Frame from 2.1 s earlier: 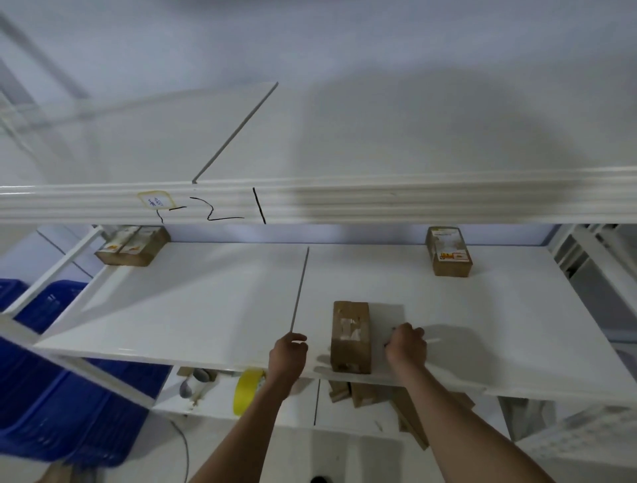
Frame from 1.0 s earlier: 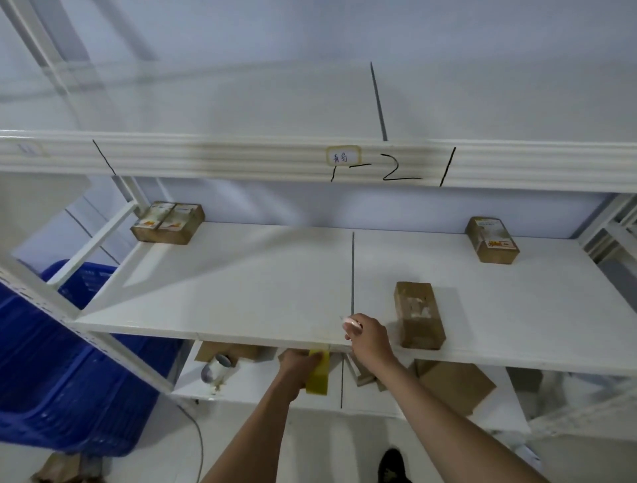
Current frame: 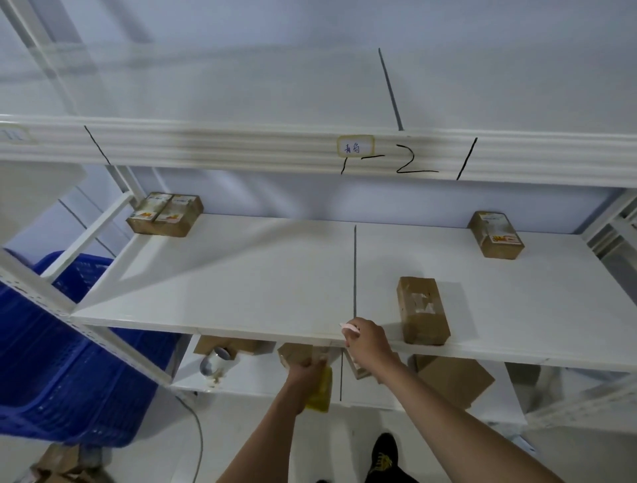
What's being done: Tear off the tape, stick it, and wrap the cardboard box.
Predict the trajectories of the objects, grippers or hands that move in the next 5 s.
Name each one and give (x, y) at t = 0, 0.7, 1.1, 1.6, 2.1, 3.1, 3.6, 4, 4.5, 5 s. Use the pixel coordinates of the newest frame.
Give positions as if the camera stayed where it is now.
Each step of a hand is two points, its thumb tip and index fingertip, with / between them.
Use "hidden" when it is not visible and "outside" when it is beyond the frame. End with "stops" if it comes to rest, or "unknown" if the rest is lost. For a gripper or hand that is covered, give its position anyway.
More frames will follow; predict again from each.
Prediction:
yellow tape roll: (320, 389) (318, 412) (311, 415) (301, 426) (303, 427) (306, 427) (302, 428) (294, 416) (322, 357) (394, 306)
small pink box cutter: (349, 327) (340, 337) (335, 340) (325, 358) (311, 382) (319, 384) (344, 375) (343, 369) (374, 327) (464, 307)
left hand: (324, 359)/(322, 363) (319, 379)/(316, 380) (318, 391)/(314, 389) (308, 394)/(306, 394) (311, 395)/(300, 400) (312, 393)/(301, 400) (309, 388)/(298, 394) (296, 382)/(290, 386) (322, 329)/(327, 331) (389, 283)/(394, 284)
right hand: (347, 327)/(345, 327) (337, 338)/(335, 339) (331, 341)/(330, 345) (324, 360)/(321, 365) (310, 383)/(315, 388) (322, 382)/(325, 378) (340, 379)/(344, 374) (339, 371)/(344, 374) (373, 330)/(371, 329) (463, 307)/(465, 315)

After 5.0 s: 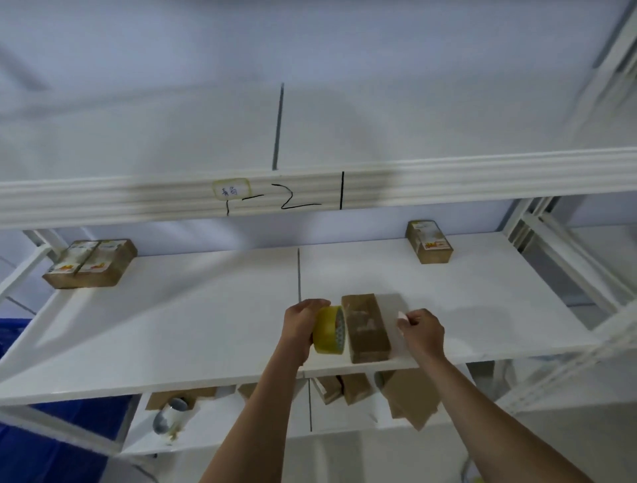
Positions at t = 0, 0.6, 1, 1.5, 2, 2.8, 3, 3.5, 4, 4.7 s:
yellow tape roll: (329, 330) (335, 322) (314, 332) (243, 375) (202, 417) (209, 411) (212, 410) (210, 404) stops
small pink box cutter: (402, 318) (406, 324) (407, 327) stops
left hand: (325, 306)/(330, 307) (330, 298)/(333, 300) (303, 308)/(316, 309) (241, 358)/(247, 348) (211, 390)/(208, 390) (216, 384)/(209, 391) (216, 388)/(209, 392) (200, 371)/(192, 390) (262, 393)/(268, 398) (268, 385)/(268, 390)
right hand: (400, 318)/(403, 325) (404, 324)/(416, 327) (317, 293)/(324, 292) (251, 336)/(248, 340) (220, 362)/(214, 368) (224, 362)/(218, 367) (221, 362)/(222, 343) (234, 337)/(246, 332) (286, 391)/(286, 392) (275, 387)/(277, 385)

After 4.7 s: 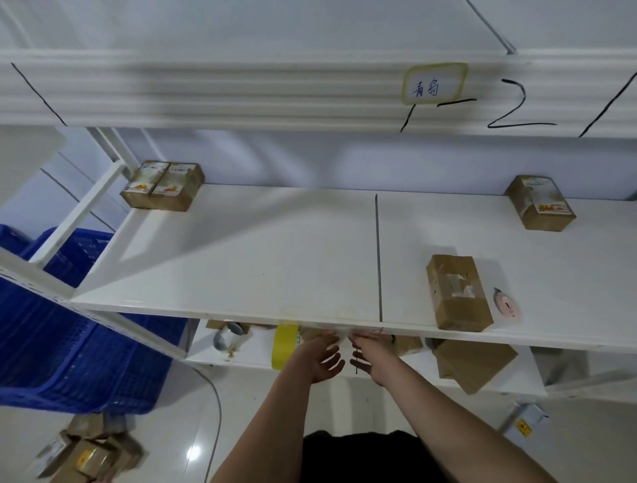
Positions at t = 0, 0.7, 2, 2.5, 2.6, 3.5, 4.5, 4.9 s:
strip of clear tape: (343, 339) (344, 339) (346, 320) (381, 304) (390, 304) (487, 277) (470, 285) (467, 287)
left hand: (342, 336)/(342, 340) (345, 335)/(344, 342) (336, 314)/(334, 328) (339, 265)/(371, 300) (356, 258)/(383, 287) (453, 270)/(449, 272) (442, 285)/(430, 289) (435, 289)/(432, 291)
right hand: (347, 337)/(348, 335) (352, 348)/(354, 341) (357, 319)/(357, 316) (395, 295)/(396, 293) (404, 300)/(406, 298) (517, 283)/(516, 279) (499, 285)/(498, 289) (494, 289)/(492, 291)

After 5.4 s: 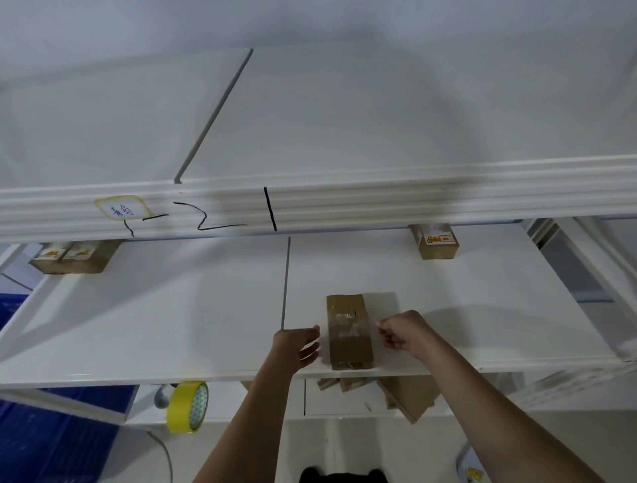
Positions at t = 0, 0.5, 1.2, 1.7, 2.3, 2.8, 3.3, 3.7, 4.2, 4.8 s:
brown cardboard box: (349, 332) (349, 332) (349, 332) (349, 333) (349, 332) (349, 333) (354, 335) (355, 336) (349, 302) (346, 299)
left hand: (324, 332)/(319, 338) (322, 329)/(317, 334) (326, 334)/(322, 340) (329, 335)/(328, 342) (316, 327)/(318, 329) (323, 326)/(326, 328) (324, 324)/(323, 332) (325, 336)/(327, 335) (333, 297)/(332, 299) (342, 286)/(330, 284)
right hand: (377, 326)/(378, 330) (375, 324)/(377, 328) (371, 331)/(374, 330) (366, 333)/(373, 328) (384, 324)/(379, 324) (373, 320)/(372, 322) (372, 323)/(373, 328) (376, 328)/(380, 330) (353, 288)/(362, 293) (345, 281)/(357, 285)

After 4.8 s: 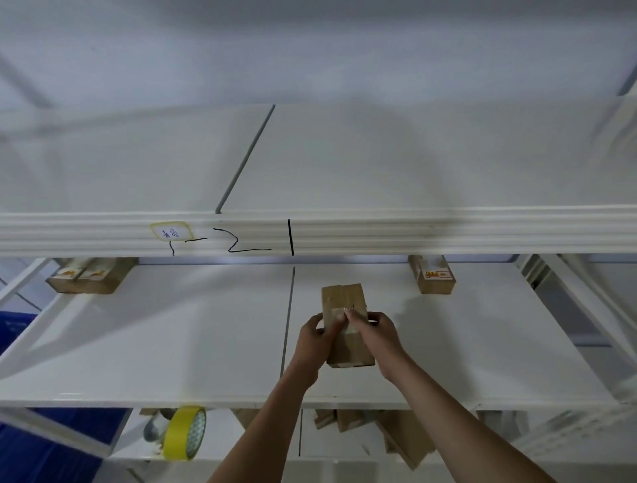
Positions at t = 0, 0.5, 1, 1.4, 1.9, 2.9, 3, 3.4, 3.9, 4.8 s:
brown cardboard box: (347, 326) (336, 312) (341, 318) (337, 316) (349, 330) (347, 357) (347, 361) stops
left hand: (345, 314)/(333, 311) (338, 308)/(329, 308) (338, 318)/(337, 317) (317, 307)/(341, 318) (337, 315)/(338, 318) (342, 339)/(331, 352) (334, 343)/(328, 347) (330, 346)/(324, 339) (311, 342)/(306, 338) (176, 414)/(176, 416)
right hand: (347, 308)/(359, 313) (362, 298)/(369, 297) (346, 305)/(337, 314) (350, 311)/(340, 327) (349, 311)/(348, 316) (352, 337)/(355, 361) (352, 339)/(358, 362) (351, 343)/(362, 354) (344, 321)/(359, 315) (197, 411)/(199, 408)

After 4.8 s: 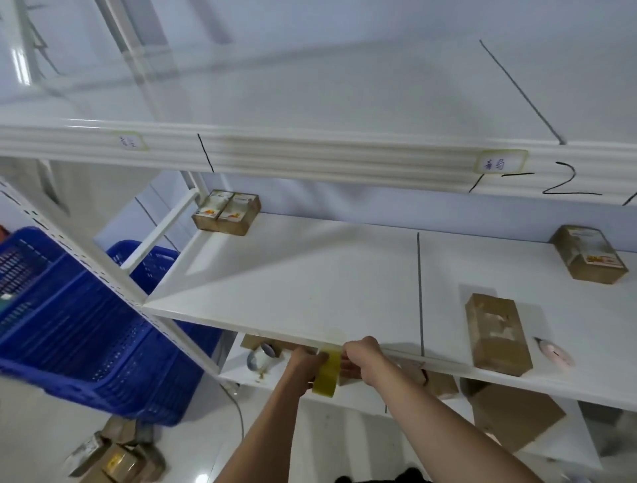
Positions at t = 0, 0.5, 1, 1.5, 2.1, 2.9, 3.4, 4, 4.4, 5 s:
yellow tape roll: (327, 371) (328, 371) (334, 369) (333, 365) (329, 344) (427, 331) (456, 323) (462, 306) (441, 322) (434, 330)
left hand: (326, 353)/(320, 354) (326, 347)/(327, 350) (331, 346)/(332, 356) (330, 341)/(336, 352) (334, 307)/(334, 316) (447, 319)/(434, 316) (488, 308)/(455, 310) (479, 288)/(461, 300) (471, 307)/(446, 311) (476, 320)/(442, 319)
right hand: (346, 354)/(344, 352) (335, 347)/(343, 353) (338, 337)/(347, 341) (331, 329)/(339, 332) (338, 306)/(354, 310) (457, 313)/(461, 315) (511, 304)/(511, 304) (539, 303)/(534, 307) (527, 320)/(528, 324) (535, 331)/(533, 336)

